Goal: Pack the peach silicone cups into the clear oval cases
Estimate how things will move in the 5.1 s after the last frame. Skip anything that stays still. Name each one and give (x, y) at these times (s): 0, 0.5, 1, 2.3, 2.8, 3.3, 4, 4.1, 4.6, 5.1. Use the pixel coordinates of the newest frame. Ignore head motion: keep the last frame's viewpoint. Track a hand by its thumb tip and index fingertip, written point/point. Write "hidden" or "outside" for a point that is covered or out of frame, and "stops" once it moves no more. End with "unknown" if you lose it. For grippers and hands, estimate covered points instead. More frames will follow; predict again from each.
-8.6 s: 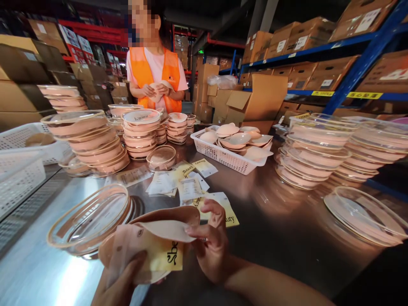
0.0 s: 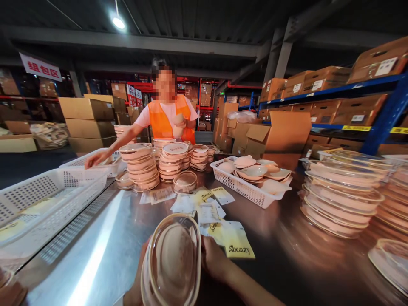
clear oval case: (173, 260) (165, 257) (177, 226) (171, 232) (180, 225) (166, 244) outside outside outside outside
pair of peach silicone cups: (173, 262) (166, 255) (175, 226) (172, 233) (180, 227) (166, 245) outside outside outside outside
right hand: (193, 250)/(190, 253) (189, 264)/(194, 272) (175, 269)/(181, 289) (192, 236)/(189, 246) (191, 246)/(194, 260) unknown

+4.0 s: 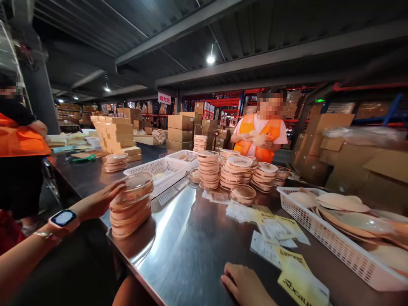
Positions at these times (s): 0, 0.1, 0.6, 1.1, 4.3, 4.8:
clear oval case: (133, 187) (132, 187) (131, 184) (125, 183) (128, 185) (128, 185)
pair of peach silicone cups: (133, 190) (132, 190) (131, 187) (125, 187) (129, 189) (129, 189)
pile of yellow and white sachets: (275, 240) (275, 240) (275, 240) (275, 240) (260, 224) (259, 238)
left hand: (112, 193)/(127, 186) (111, 196)/(126, 187) (151, 193)/(155, 182) (155, 183)/(156, 176) unknown
right hand: (225, 275)/(226, 283) (225, 275)/(226, 283) (225, 276)/(226, 283) (226, 276)/(227, 284) (206, 200)/(210, 195) (216, 223)/(222, 215)

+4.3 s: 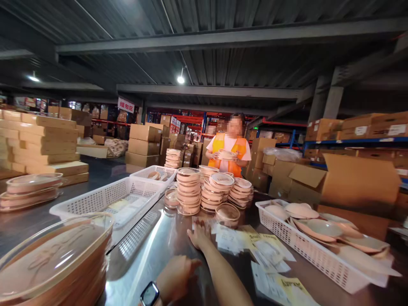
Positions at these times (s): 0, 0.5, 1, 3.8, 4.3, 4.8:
pile of yellow and white sachets: (258, 253) (265, 275) (300, 299) (258, 236) stops
right hand: (189, 231)/(193, 222) (209, 263)/(211, 248) outside unknown

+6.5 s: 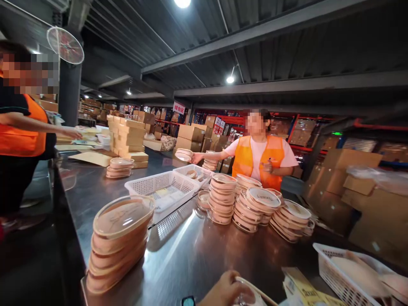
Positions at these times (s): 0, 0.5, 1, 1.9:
clear oval case: (252, 296) outside (219, 248) (223, 260)
pair of peach silicone cups: (250, 300) outside outside outside
left hand: outside/(254, 299) (239, 283)/(242, 279) (206, 227)/(211, 234) outside/(244, 281)

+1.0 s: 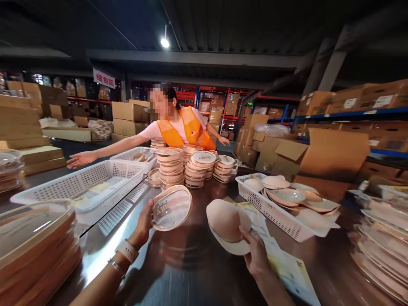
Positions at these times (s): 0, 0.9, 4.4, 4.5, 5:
clear oval case: (171, 208) (173, 215) outside outside outside
pair of peach silicone cups: (228, 225) (204, 243) hidden hidden hidden
left hand: (154, 198)/(162, 201) (190, 244)/(191, 221) unknown
right hand: (237, 227)/(239, 219) (218, 239)/(217, 230) outside outside (270, 198)/(274, 195)

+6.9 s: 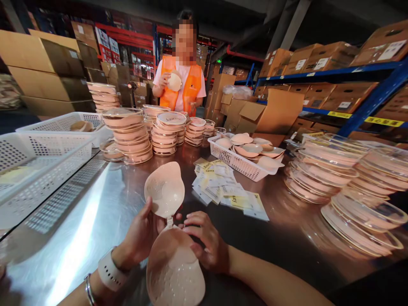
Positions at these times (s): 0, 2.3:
pair of peach silicone cups with clasp: (170, 228) (248, 140)
left hand: (156, 199)/(179, 199) (160, 186)/(154, 183)

